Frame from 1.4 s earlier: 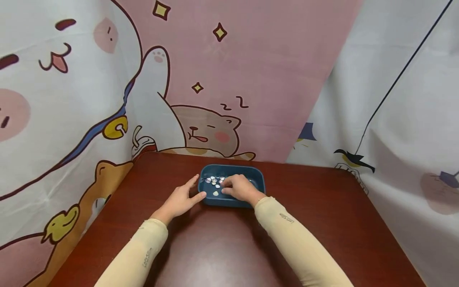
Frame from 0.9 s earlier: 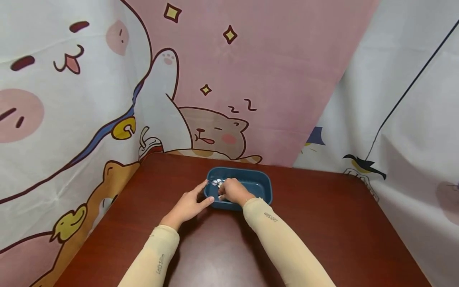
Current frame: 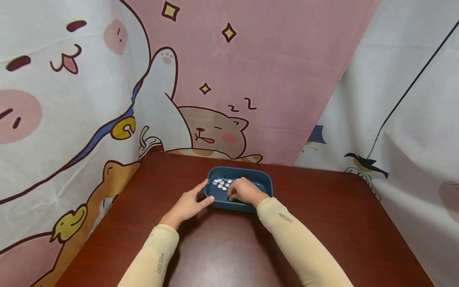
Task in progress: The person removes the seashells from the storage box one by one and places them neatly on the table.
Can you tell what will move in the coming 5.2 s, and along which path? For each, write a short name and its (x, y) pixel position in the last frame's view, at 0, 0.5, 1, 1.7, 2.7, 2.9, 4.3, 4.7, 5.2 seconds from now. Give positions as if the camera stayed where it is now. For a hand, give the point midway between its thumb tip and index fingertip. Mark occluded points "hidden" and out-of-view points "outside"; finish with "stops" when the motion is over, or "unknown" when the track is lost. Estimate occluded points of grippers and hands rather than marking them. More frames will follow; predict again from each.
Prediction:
small white seashell: hidden hidden hidden hidden hidden hidden hidden (233, 187) (288, 189)
right hand: (233, 199) (233, 197) (232, 197) (284, 188) (283, 179) (277, 167) (235, 190) (239, 188) (292, 188)

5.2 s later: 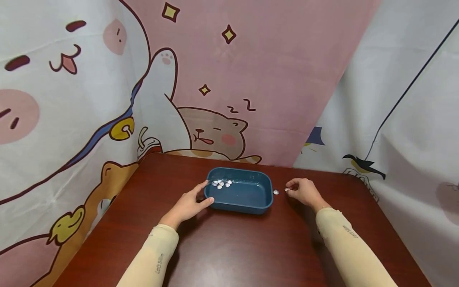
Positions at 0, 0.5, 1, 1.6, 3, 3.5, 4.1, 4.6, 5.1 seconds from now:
right hand: (291, 189) (288, 193) (287, 193) (287, 193) (228, 186) (223, 189) (224, 197) (227, 198) (228, 192)

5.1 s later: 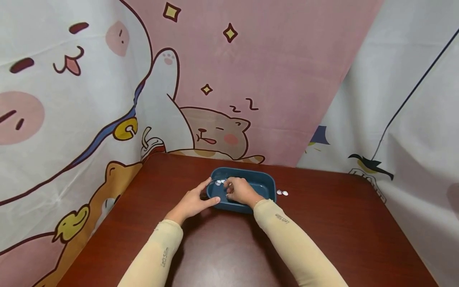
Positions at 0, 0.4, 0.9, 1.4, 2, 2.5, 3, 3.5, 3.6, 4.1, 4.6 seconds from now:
small white seashell: (228, 191) (238, 184) (297, 195) (292, 194) stops
right hand: (230, 192) (245, 180) (303, 189) (296, 190) (294, 190) (295, 192) (295, 187) (232, 180) (228, 182) (230, 188) (229, 187)

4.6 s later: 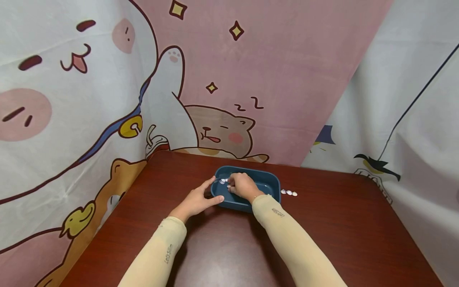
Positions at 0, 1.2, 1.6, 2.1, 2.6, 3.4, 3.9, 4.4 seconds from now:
small white seashell: (229, 187) (231, 189) (300, 186) (301, 194) stops
right hand: (233, 186) (237, 189) (305, 188) (306, 196) stops

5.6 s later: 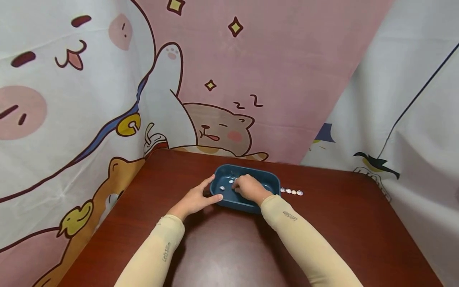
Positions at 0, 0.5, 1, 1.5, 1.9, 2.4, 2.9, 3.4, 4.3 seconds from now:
small white seashell: hidden hidden hidden hidden (229, 192) (301, 177) (306, 194) stops
right hand: (236, 189) (225, 192) (228, 195) (228, 193) (233, 191) (304, 179) (311, 196) stops

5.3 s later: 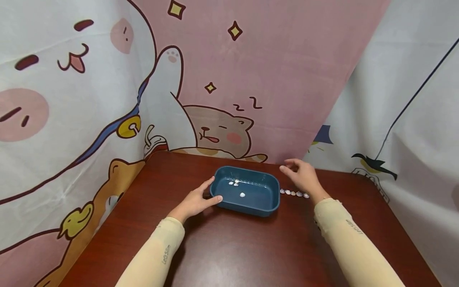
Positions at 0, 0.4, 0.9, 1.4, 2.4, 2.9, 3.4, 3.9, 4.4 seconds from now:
small white seashell: (242, 195) (242, 195) (241, 196) (240, 197) (243, 197) (240, 194) (240, 194) (241, 194) (314, 187)
right hand: (288, 168) (245, 193) (244, 197) (244, 199) (245, 197) (244, 195) (243, 195) (245, 193) (317, 187)

